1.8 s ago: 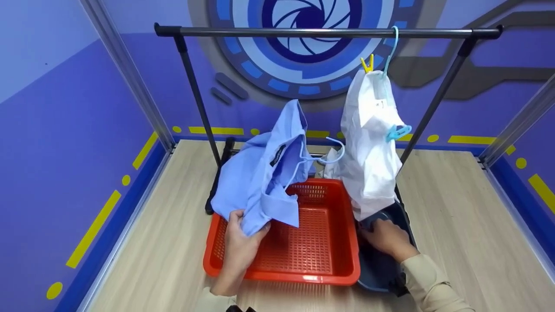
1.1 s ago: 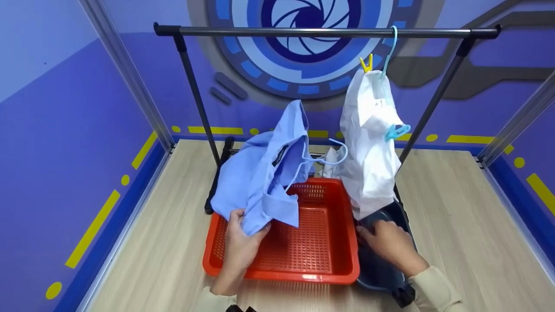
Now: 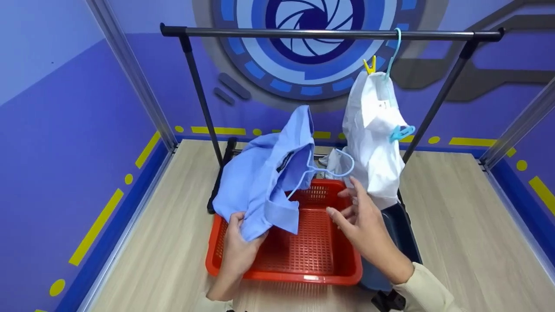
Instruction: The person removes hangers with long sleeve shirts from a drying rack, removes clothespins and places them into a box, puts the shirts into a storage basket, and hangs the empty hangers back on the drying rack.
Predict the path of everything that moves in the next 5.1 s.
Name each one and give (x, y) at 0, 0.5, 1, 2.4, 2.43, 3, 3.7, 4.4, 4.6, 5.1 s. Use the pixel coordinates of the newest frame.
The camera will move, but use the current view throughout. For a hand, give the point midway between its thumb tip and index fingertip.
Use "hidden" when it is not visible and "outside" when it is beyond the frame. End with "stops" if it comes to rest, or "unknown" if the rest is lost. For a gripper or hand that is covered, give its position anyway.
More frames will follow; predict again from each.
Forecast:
light blue long sleeve shirt: (264, 176) (262, 179) (263, 179) (264, 175) (264, 175) (265, 173) (269, 172) (272, 169) stops
light blue wire hanger: (295, 174) (295, 179) (297, 179) (297, 181) (297, 181) (300, 178) (302, 173) (303, 171) stops
left hand: (262, 225) (259, 229) (259, 232) (273, 203) (273, 203) (270, 208) (266, 212) (262, 215) (261, 217) (264, 222)
right hand: (340, 197) (339, 176) (335, 174) (329, 177) (329, 176) (332, 172) (336, 163) (337, 157) (340, 155) (343, 154)

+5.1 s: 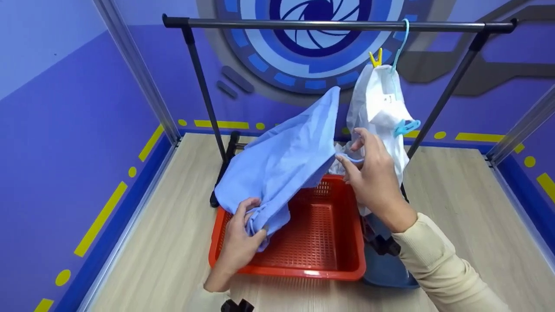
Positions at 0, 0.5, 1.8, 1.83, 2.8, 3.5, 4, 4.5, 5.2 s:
light blue long sleeve shirt: (279, 163) (279, 164) (276, 173) (276, 173) (278, 178) (279, 181) stops
light blue wire hanger: (310, 166) (311, 167) (308, 179) (307, 179) (303, 186) (299, 186) (297, 190) (300, 191) (299, 196)
left hand: (267, 216) (271, 221) (264, 207) (263, 207) (273, 216) (267, 218) (261, 222) (261, 225) (257, 228)
right hand: (347, 148) (350, 149) (345, 163) (345, 163) (337, 176) (331, 180) (318, 183) (318, 185) (329, 186)

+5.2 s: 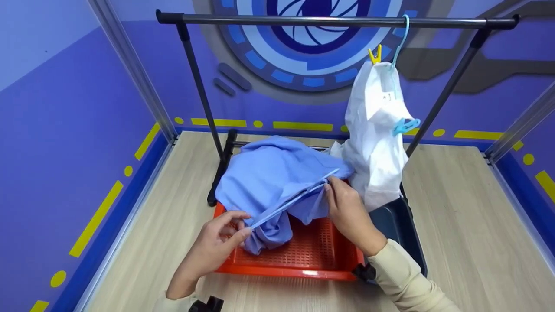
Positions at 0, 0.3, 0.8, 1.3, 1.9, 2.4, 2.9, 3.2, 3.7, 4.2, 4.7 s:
light blue wire hanger: (297, 196) (294, 199) (287, 203) (275, 208) (260, 207) (249, 203) (253, 172) (254, 159) (255, 142) (264, 124) (272, 106)
left hand: (255, 229) (250, 229) (233, 233) (217, 235) (201, 234) (193, 230) (206, 212) (213, 202) (220, 191) (228, 173) (237, 159)
right hand: (328, 185) (331, 185) (333, 186) (334, 189) (335, 190) (335, 191) (330, 196) (327, 200) stops

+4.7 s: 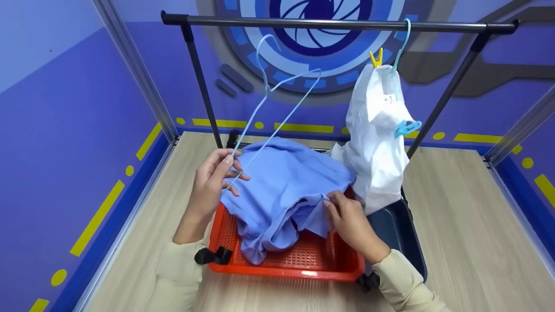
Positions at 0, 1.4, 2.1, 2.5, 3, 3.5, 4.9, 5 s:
light blue wire hanger: (275, 107) (266, 77) (271, 87) stops
left hand: (239, 159) (242, 125) (248, 129) (250, 135) (247, 155) (260, 185) (281, 234) (278, 232)

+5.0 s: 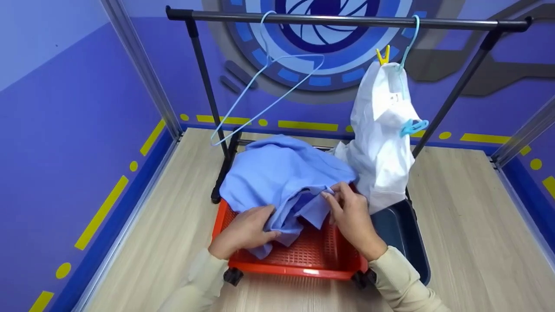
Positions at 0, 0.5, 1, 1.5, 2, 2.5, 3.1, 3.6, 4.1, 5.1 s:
left hand: (281, 230) (269, 219) (272, 206) (287, 199) (300, 202) (301, 201) (302, 198) (302, 192) (297, 194) (309, 191)
right hand: (327, 198) (328, 200) (324, 205) (315, 209) (308, 208) (304, 209) (310, 199) (312, 197) (318, 193) (300, 207)

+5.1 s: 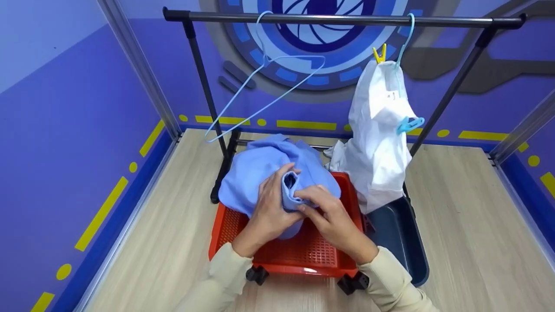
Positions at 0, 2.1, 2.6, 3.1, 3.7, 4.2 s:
light blue long sleeve shirt: (276, 175) (268, 169) (270, 165) (275, 162) (283, 163) (285, 163)
left hand: (306, 189) (326, 168) (330, 171) (320, 171) (276, 159) (265, 166)

